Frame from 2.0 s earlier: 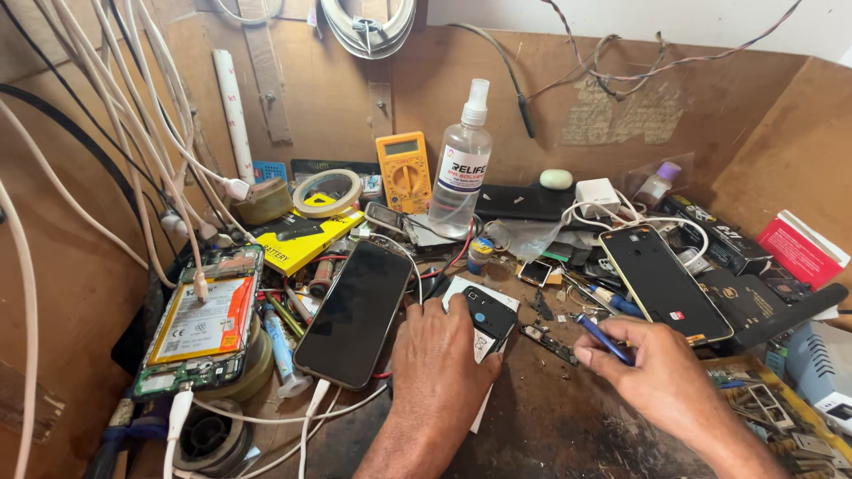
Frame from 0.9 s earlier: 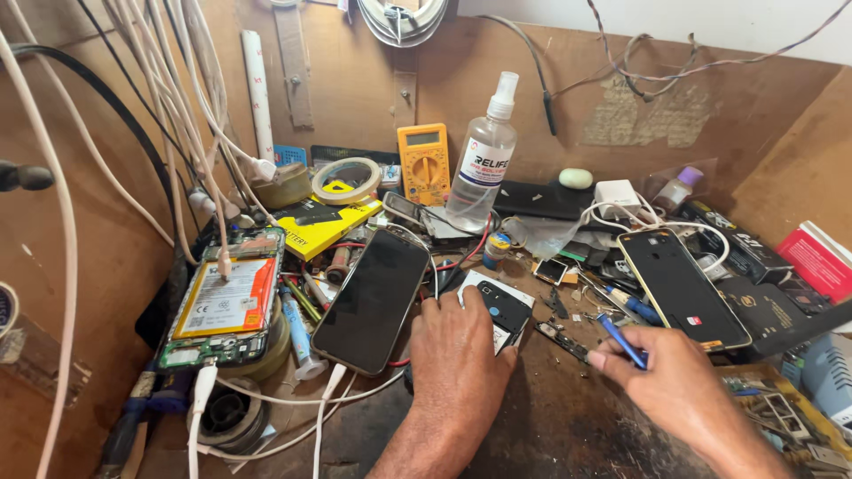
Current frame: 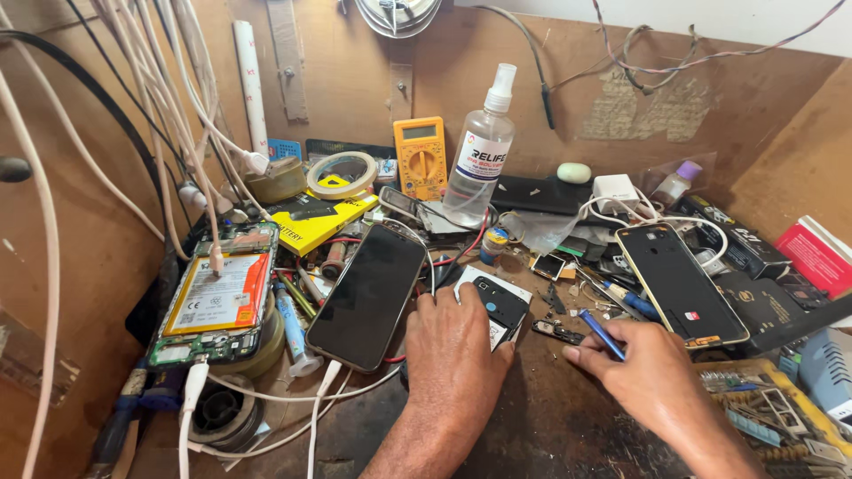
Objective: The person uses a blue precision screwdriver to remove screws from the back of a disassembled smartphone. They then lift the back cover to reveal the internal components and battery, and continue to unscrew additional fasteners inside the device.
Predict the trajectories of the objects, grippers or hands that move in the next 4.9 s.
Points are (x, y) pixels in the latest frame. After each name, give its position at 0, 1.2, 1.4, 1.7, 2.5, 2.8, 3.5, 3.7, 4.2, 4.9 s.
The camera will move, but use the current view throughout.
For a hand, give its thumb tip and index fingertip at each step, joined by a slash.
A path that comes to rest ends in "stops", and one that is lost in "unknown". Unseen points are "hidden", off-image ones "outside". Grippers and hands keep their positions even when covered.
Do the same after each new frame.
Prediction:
blue precision screwdriver: (603, 335) (591, 323) (570, 286) (521, 286) (533, 275) (530, 297) (544, 291) (540, 296) (528, 302) (525, 300)
right hand: (571, 351)/(593, 357) (568, 332)/(582, 332) (545, 301)/(544, 305) (506, 299)/(510, 294) (514, 292)/(518, 291) (514, 313)/(522, 310) (523, 308)/(523, 307) (519, 311)/(526, 310) (513, 311)/(533, 307) (511, 310)/(529, 306)

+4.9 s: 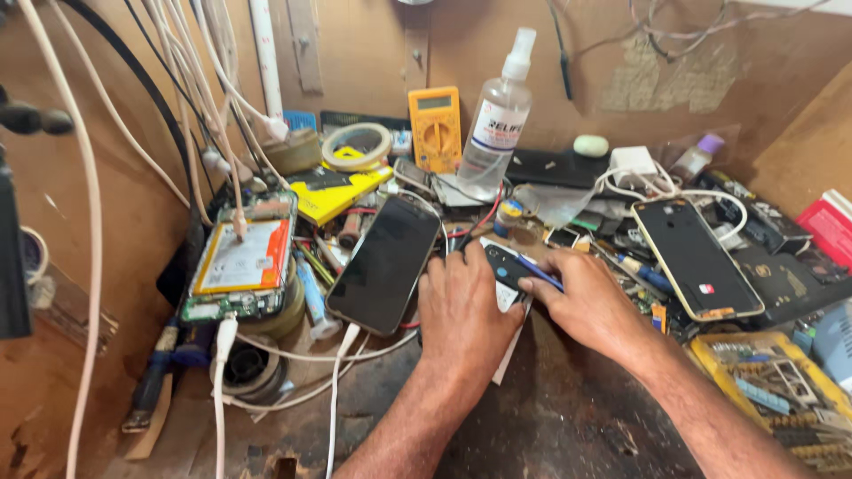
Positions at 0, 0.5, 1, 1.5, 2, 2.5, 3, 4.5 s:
blue precision screwdriver: (539, 273) (547, 272) (538, 274) (526, 268) (550, 265) (543, 274) (548, 271) (576, 245)
left hand: (519, 307)/(482, 262) (520, 311)/(479, 264) (520, 311)/(480, 267) (520, 309)/(481, 267) (520, 311)/(479, 267) (520, 311)/(480, 267) (518, 311)/(480, 268) (522, 307)/(501, 274)
right hand: (525, 283)/(543, 279) (531, 282)/(543, 284) (527, 283)/(535, 274) (530, 286)/(530, 258) (534, 276)/(546, 275) (530, 283)/(539, 275) (534, 281)/(543, 276) (569, 245)/(593, 208)

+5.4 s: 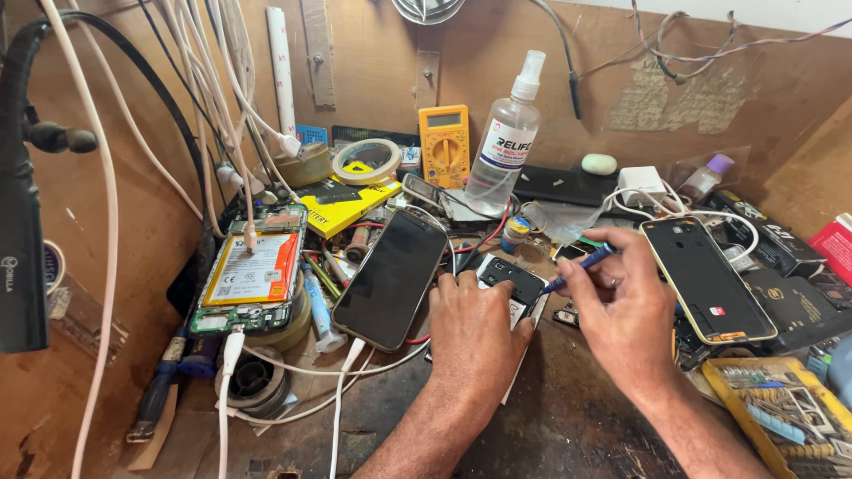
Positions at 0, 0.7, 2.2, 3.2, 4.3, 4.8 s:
blue precision screwdriver: (578, 269) (565, 250) (563, 252) (575, 251) (610, 305) (613, 303)
left hand: (527, 327)/(507, 291) (526, 329)/(470, 238) (526, 331)/(471, 245) (527, 329)/(473, 247) (519, 333)/(484, 268) (519, 333)/(487, 265)
right hand: (568, 265)/(590, 236) (537, 266)/(558, 243) (539, 268)/(555, 241) (561, 253)/(576, 218) (580, 310)/(592, 308) (583, 310)/(595, 305)

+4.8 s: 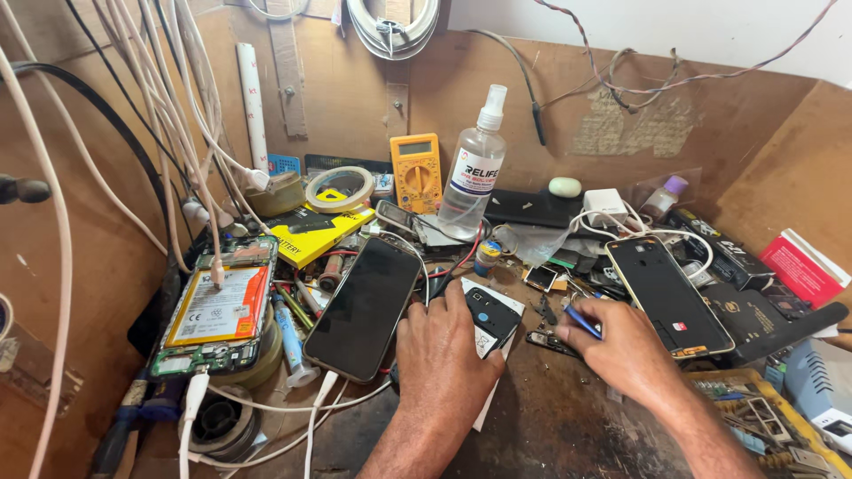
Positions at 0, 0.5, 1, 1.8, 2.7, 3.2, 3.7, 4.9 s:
blue precision screwdriver: (583, 322) (581, 322) (584, 311) (596, 329) (603, 341) (583, 350) (582, 337) (595, 327)
small narrow circuit board: (551, 343) (554, 357) (554, 357) (554, 357) (554, 357) (547, 363) (542, 364) (573, 362)
right hand: (555, 330)/(567, 324) (555, 332)/(563, 323) (559, 319)/(565, 311) (570, 339)/(582, 335) (570, 354)/(585, 346) (558, 355)/(572, 343) (552, 342)/(567, 339) (567, 330)/(581, 324)

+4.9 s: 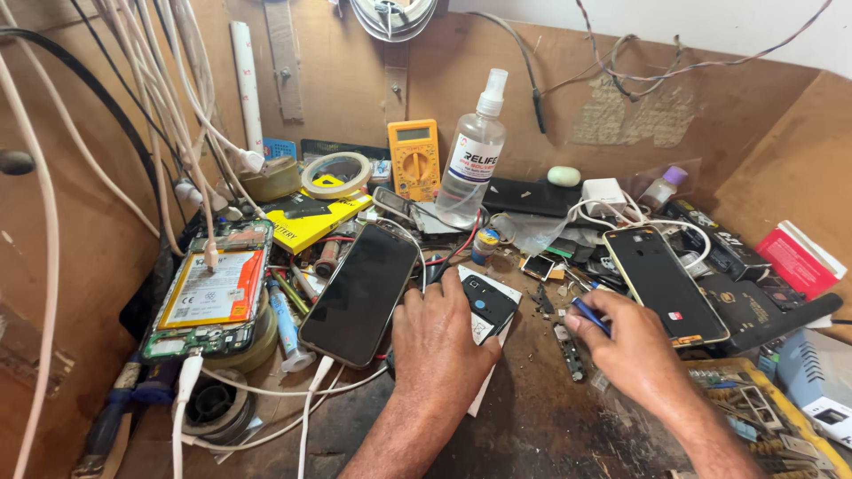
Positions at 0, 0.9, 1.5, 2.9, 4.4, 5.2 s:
blue precision screwdriver: (591, 317) (608, 327) (597, 328) (562, 343) (584, 338) (575, 349)
small narrow circuit board: (568, 351) (574, 332) (562, 344) hidden hidden hidden
right hand: (564, 319)/(577, 314) (576, 336)/(596, 330) (565, 335)/(579, 328) (535, 352)/(548, 346) (557, 341)/(571, 336) (548, 357)/(557, 345)

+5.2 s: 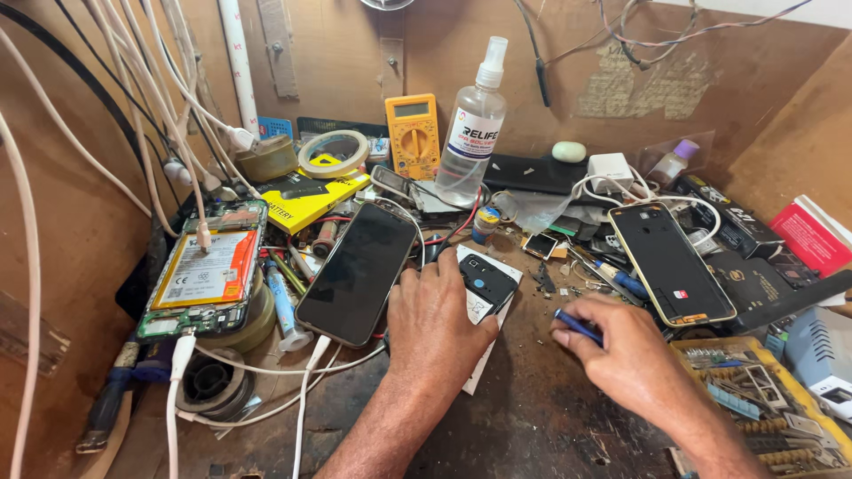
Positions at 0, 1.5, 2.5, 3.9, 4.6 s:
blue precision screwdriver: (579, 327) (594, 299) (593, 304) (605, 298) (589, 311)
right hand: (552, 335)/(561, 323) (579, 301)/(588, 310) (569, 308)/(585, 304) (588, 303)/(602, 295) (564, 310)/(578, 305)

